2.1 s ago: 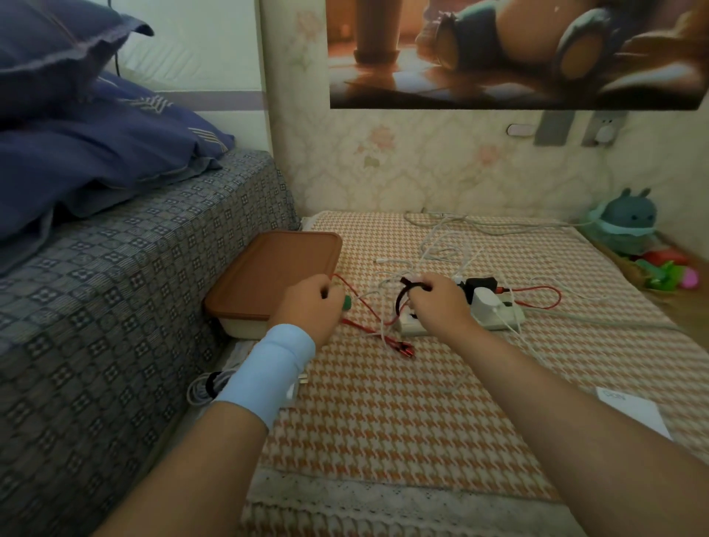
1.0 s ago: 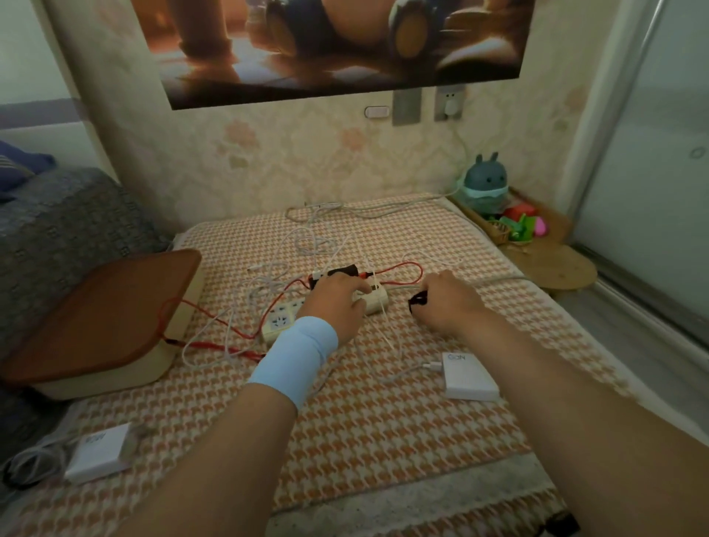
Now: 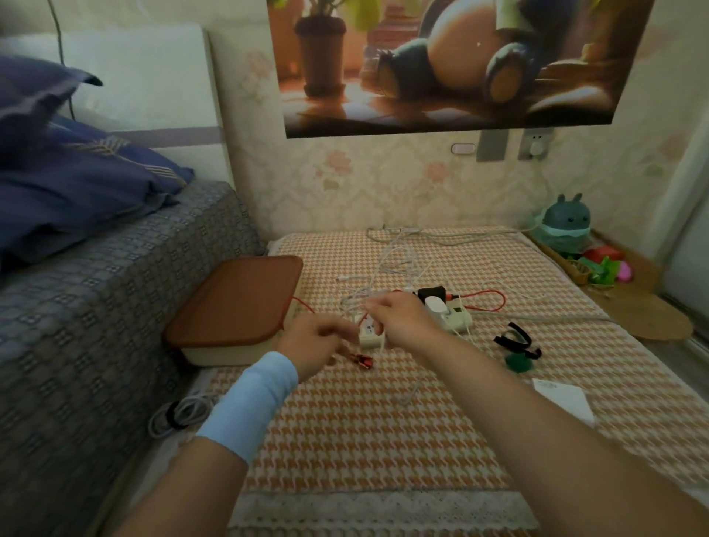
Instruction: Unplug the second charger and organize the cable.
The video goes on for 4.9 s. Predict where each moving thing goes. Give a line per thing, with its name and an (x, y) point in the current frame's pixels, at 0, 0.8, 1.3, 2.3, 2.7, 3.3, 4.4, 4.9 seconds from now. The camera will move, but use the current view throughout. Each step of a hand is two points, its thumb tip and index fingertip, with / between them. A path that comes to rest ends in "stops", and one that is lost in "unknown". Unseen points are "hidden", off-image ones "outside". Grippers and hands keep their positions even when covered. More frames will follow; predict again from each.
white charging cable: (369, 327) (398, 378) (441, 379) (432, 357) (370, 352) (418, 360) (379, 358) (373, 331)
left hand: (337, 341)/(359, 332) (369, 381)/(373, 401) (350, 342)/(354, 337) (362, 321)/(373, 329) (373, 335)/(397, 327) (335, 311)/(347, 321) (373, 301)/(391, 313) (331, 268)/(351, 272)
right hand: (371, 301)/(362, 313) (362, 347)/(359, 378) (384, 367)/(372, 365) (385, 335)/(386, 367) (371, 386)/(378, 418) (401, 367)/(391, 352) (400, 333)/(379, 297) (405, 278)/(418, 306)

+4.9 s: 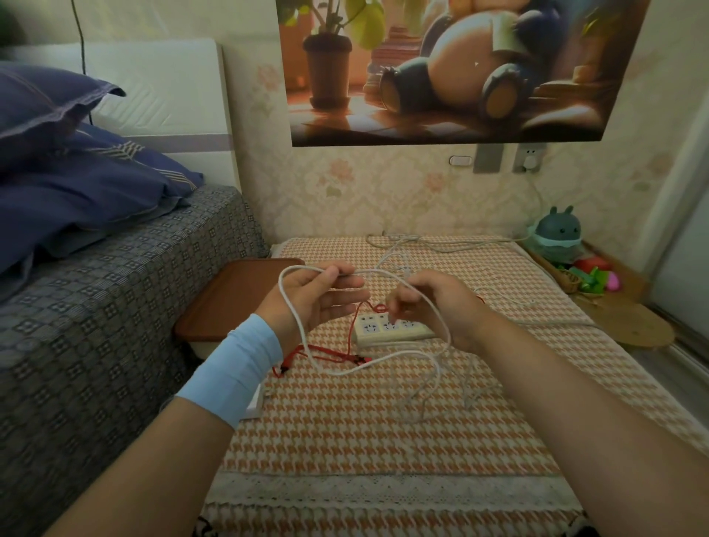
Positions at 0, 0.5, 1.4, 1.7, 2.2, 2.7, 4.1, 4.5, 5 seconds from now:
white charging cable: (371, 332) (355, 323) (364, 327) (371, 333) (349, 337) (364, 312) (388, 300) (372, 356) (394, 339)
left hand: (334, 268)/(352, 272) (296, 283)/(309, 287) (336, 301)/(353, 268) (323, 283)/(331, 293) (280, 266)/(274, 271) (352, 317)/(348, 308) (347, 329)/(362, 325) (321, 362)/(301, 334) (364, 308)/(368, 294)
right hand: (400, 279)/(411, 304) (400, 293)/(417, 315) (342, 279)/(343, 293) (340, 318)/(337, 310) (350, 308)/(349, 334) (381, 263)/(366, 287) (393, 282)/(375, 285) (393, 300)/(377, 304) (377, 314)/(367, 319)

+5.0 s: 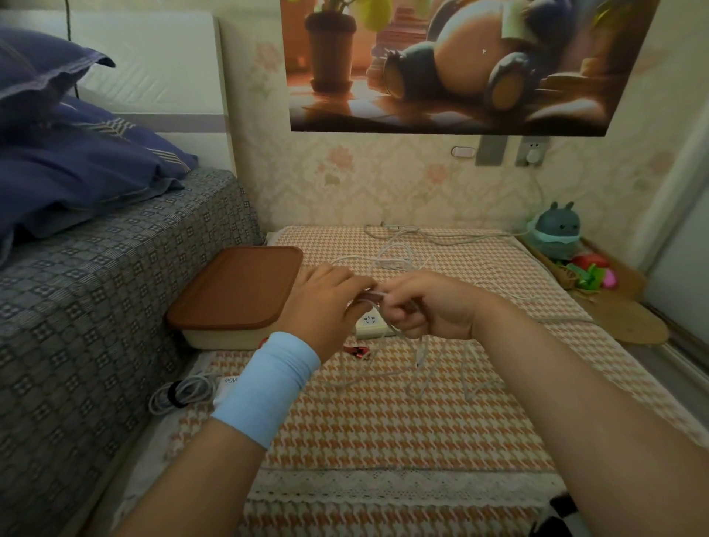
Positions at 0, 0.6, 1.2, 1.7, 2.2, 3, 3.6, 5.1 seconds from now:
white charger brick: hidden (547, 404) (547, 404) (547, 404) (493, 377) (437, 411) (465, 380) (450, 370)
white charging cable: (399, 332) (398, 309) (477, 356) (457, 365) (420, 311) (350, 335) (353, 330) (396, 308)
left hand: (368, 299)/(372, 285) (365, 258)/(366, 256) (471, 354)/(466, 349) (456, 382)/(432, 363) (418, 286)/(388, 301) (363, 271)/(375, 288) (356, 273)/(375, 288) (300, 259)/(308, 271)
right hand: (382, 305)/(371, 310) (415, 272)/(399, 290) (505, 363)/(519, 367) (491, 384)/(481, 384) (466, 319)/(492, 342) (416, 360)/(384, 352) (415, 320)/(410, 330) (432, 293)/(424, 310)

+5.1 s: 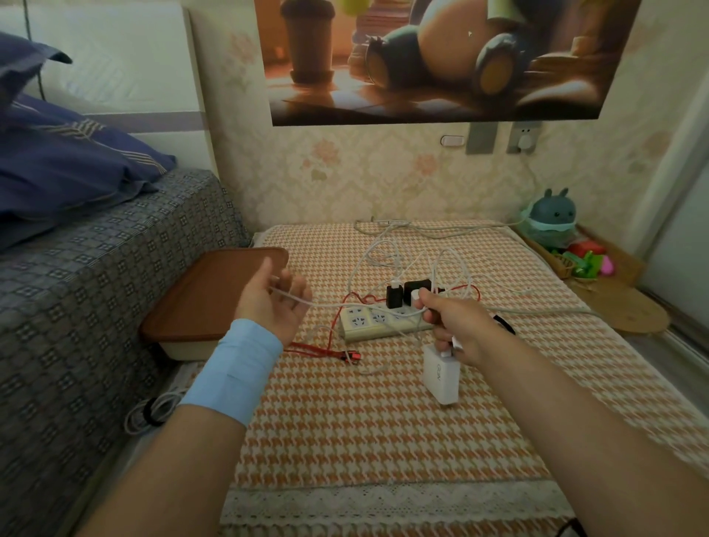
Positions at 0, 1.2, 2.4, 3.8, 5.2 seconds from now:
white charger brick: (442, 374) (447, 384) (407, 401) (430, 389) (422, 386)
white charging cable: (382, 310) (379, 308) (364, 305) (363, 317) (379, 328)
left hand: (277, 263)/(286, 276) (336, 280)/(346, 288) (327, 267)/(331, 271) (316, 278)/(330, 283) (341, 285)/(353, 298)
right hand: (420, 292)/(413, 311) (389, 298)/(388, 328) (342, 345)/(348, 355) (368, 341)/(364, 367) (373, 335)/(368, 314)

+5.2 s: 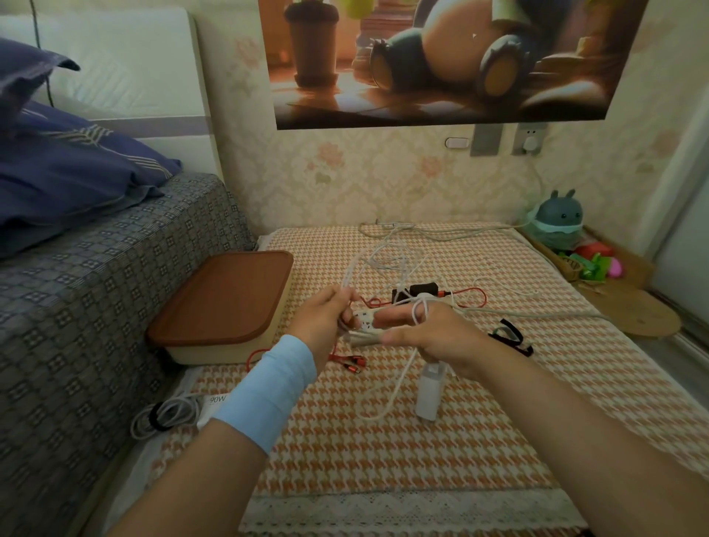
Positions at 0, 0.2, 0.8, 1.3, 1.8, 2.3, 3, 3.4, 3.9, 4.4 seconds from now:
white charger brick: (430, 393) (430, 397) (432, 409) (438, 414) (435, 413) (447, 382) (433, 394) (446, 368) (448, 386) (443, 387)
white charging cable: (385, 332) (375, 317) (376, 306) (392, 331) (385, 348) (392, 312) (388, 339) (372, 325) (357, 320) (386, 327)
left hand: (347, 289)/(359, 302) (319, 274)/(330, 278) (320, 305)/(332, 311) (344, 358)/(328, 402) (381, 320)/(391, 306) (313, 301)/(313, 311) (406, 352)/(420, 311) (364, 351)/(352, 354) (341, 289)/(342, 309) (357, 274)/(371, 289)
right hand: (379, 340)/(374, 318) (367, 363)/(381, 358) (392, 333)/(387, 357) (395, 324)/(383, 341) (380, 343)/(393, 355) (419, 290)/(418, 312) (388, 326)/(403, 347) (413, 319)/(409, 331) (415, 320)/(418, 320) (375, 309)/(389, 326)

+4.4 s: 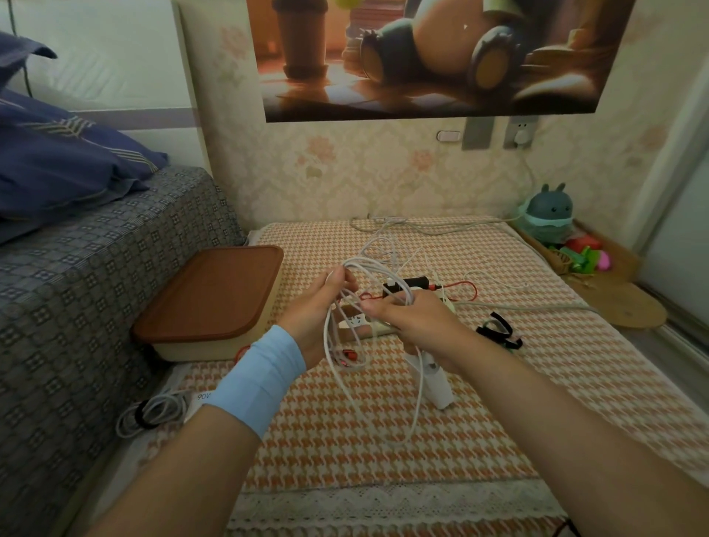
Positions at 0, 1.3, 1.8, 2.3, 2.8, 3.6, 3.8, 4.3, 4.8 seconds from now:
white charger brick: (432, 381) (420, 383) (434, 388) (416, 384) (421, 384) (407, 371) (409, 371) (410, 376) (446, 371)
white charging cable: (374, 321) (350, 305) (368, 317) (374, 326) (382, 328) (382, 305) (383, 308) (378, 314) (406, 299)
left hand: (345, 268)/(359, 283) (323, 274)/(324, 285) (364, 294)/(370, 287) (397, 345)/(352, 274) (403, 352)/(350, 275) (385, 322)/(377, 341) (391, 327)/(379, 350) (397, 367)/(395, 370) (355, 317)/(377, 312)
right hand: (363, 303)/(378, 320) (380, 345)/(401, 347) (396, 324)/(370, 329) (352, 299)/(366, 314) (366, 309)/(367, 321) (366, 287)/(383, 314) (368, 298)/(382, 319) (359, 309)/(384, 337) (440, 275)/(434, 292)

